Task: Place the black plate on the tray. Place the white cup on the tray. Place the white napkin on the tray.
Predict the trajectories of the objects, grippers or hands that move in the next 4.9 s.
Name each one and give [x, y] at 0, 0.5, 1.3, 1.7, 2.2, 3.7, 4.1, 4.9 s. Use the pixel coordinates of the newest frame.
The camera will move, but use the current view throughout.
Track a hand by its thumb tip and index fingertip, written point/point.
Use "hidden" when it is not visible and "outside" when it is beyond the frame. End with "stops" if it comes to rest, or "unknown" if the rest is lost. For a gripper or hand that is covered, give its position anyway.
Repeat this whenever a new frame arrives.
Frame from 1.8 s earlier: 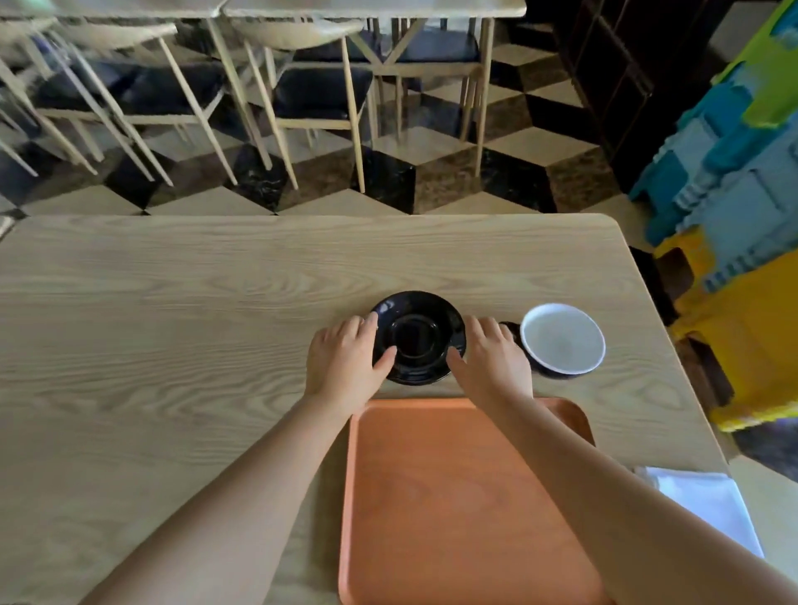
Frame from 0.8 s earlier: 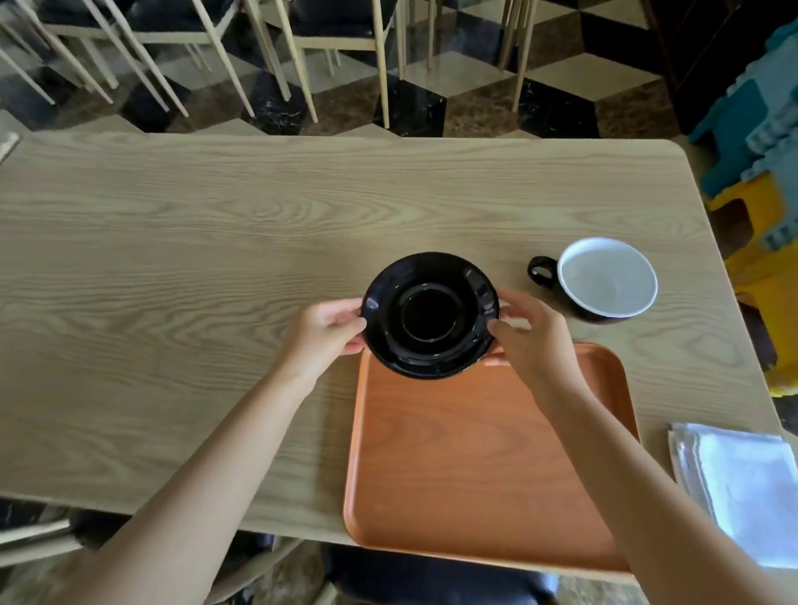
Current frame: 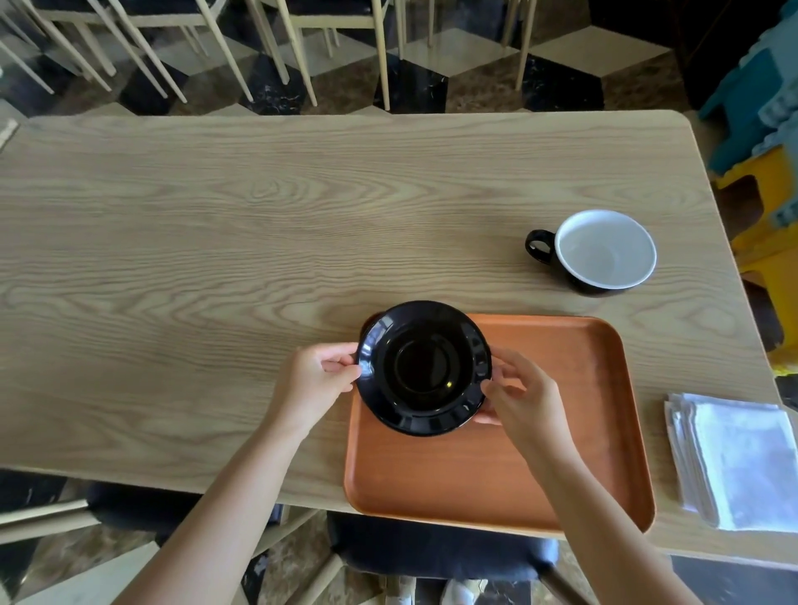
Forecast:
white cup with black exterior: [603, 252] [603, 252] [603, 252] [600, 256] [594, 337] stops
folded white napkin: [733, 462] [733, 462] [733, 462] [733, 462] [733, 462] [733, 462] [755, 477] [598, 470]
left hand: [359, 367]/[361, 341] [360, 362]/[358, 342] [557, 282]/[563, 235] [550, 293]/[552, 259] [552, 368]/[537, 337] [712, 569]/[709, 498] [716, 586]/[733, 508] [559, 518]/[556, 445]
right hand: [486, 384]/[479, 352] [492, 382]/[481, 354] [607, 299]/[617, 266] [606, 317]/[618, 290] [617, 390]/[615, 357] [727, 515]/[756, 469] outside/[777, 470] [636, 495]/[619, 448]

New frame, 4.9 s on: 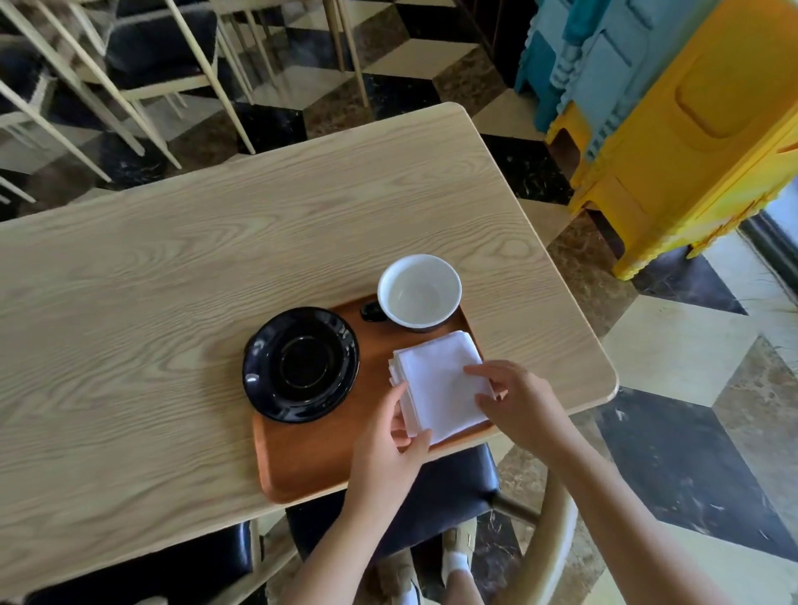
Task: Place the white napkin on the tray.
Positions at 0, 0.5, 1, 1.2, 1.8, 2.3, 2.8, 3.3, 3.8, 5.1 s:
black plate: [301, 363] [301, 363] [301, 363] [301, 363] [301, 363] [303, 393] [301, 389] [294, 389] stops
white cup with black exterior: [419, 293] [419, 293] [419, 293] [419, 293] [419, 293] [419, 293] [419, 293] [419, 293] [414, 299] [400, 310]
left hand: [430, 434]/[412, 380] [425, 447]/[419, 391] [421, 437]/[423, 394] [386, 438]/[382, 389] [300, 467]/[293, 428] [300, 500]/[296, 452] [307, 448]/[301, 407] [394, 306]/[373, 275] [377, 308]/[377, 289] [436, 431]/[427, 386]
right hand: [480, 393]/[462, 364] [475, 412]/[467, 378] [459, 397]/[458, 383] [408, 408]/[403, 376] [362, 433]/[345, 400] [366, 456]/[348, 423] [374, 417]/[359, 388] [453, 291]/[454, 264] [456, 294]/[440, 270] [456, 409]/[453, 371]

